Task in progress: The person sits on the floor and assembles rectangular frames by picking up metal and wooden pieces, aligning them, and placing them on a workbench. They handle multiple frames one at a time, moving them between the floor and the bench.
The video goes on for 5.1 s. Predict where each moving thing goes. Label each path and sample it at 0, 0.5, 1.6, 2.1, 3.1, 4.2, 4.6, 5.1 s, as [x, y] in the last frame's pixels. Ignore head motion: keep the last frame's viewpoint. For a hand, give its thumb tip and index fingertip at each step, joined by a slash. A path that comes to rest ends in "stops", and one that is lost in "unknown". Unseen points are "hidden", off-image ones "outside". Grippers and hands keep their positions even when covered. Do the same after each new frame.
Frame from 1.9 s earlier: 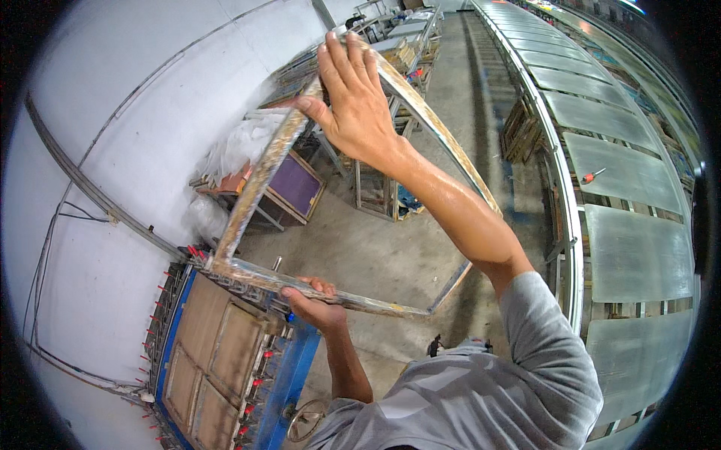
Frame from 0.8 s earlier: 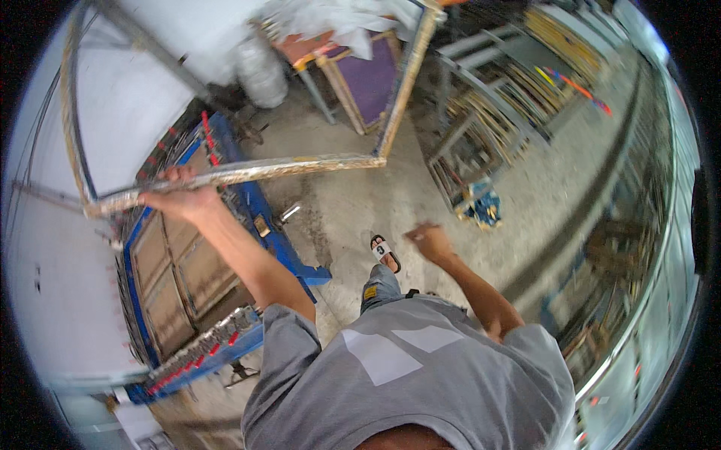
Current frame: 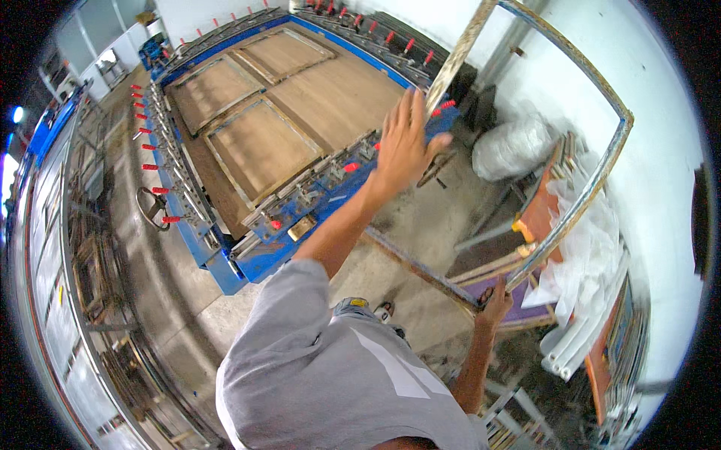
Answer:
worn rectangular metal frame: [501, 163] [408, 89] [342, 110] [342, 105] [339, 91] [332, 112] stops
left hand: [449, 137]/[418, 91] [322, 218]/[320, 221] [334, 200]/[334, 208] [335, 196]/[333, 203] [333, 182]/[332, 189] [337, 178]/[334, 186] [338, 184]/[336, 191] [333, 190]/[332, 196]
right hand: [501, 278]/[495, 289] [450, 154]/[453, 156] [332, 150]/[336, 159] [330, 145]/[332, 154] [391, 105]/[394, 105] [387, 124]/[392, 121] stops

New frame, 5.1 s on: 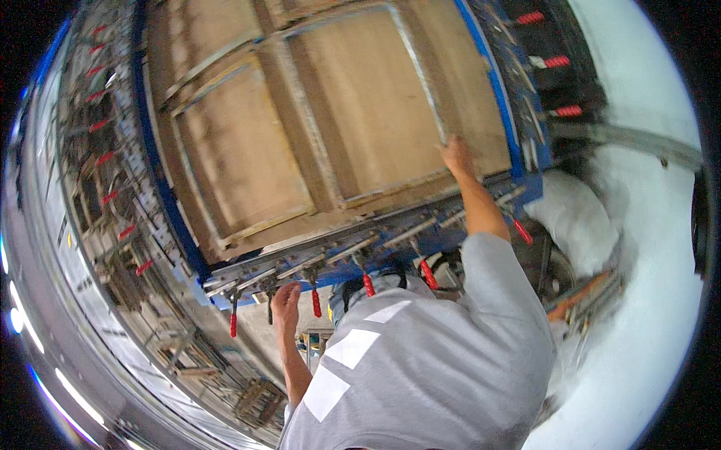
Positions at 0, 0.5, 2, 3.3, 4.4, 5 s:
worn rectangular metal frame: [363, 103] [365, 105] [375, 75] stops
roll of white mesh fabric: hidden hidden outside [483, 422] [491, 447] [598, 409]
left hand: [297, 288]/[297, 284] [291, 288]/[292, 284] [343, 337]/[351, 326] [472, 378]/[467, 370] [487, 446]/[486, 436] [570, 428]/[590, 406]
right hand: [439, 145]/[453, 140] [446, 153]/[456, 157] [393, 349]/[397, 333] [435, 405]/[434, 409] [403, 395]/[410, 394] [467, 314]/[479, 298]

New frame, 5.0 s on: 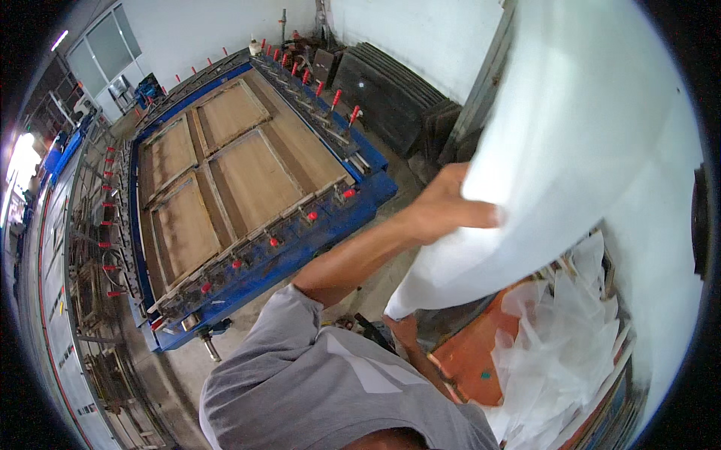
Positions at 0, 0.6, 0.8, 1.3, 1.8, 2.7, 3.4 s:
roll of white mesh fabric: [541, 180] [481, 31] [497, 20] [364, 12] outside outside outside
left hand: [500, 220]/[506, 187] [412, 77]/[419, 67] [406, 49]/[418, 46] [358, 19]/[359, 14] [341, 7]/[322, 14] [233, 33]/[228, 37] [247, 20]/[235, 23]
right hand: [382, 319]/[395, 304] [440, 222]/[447, 209] [435, 191]/[438, 180] [434, 120]/[434, 122] [366, 26]/[362, 22] [291, 22]/[290, 12] [297, 1]/[293, 3]

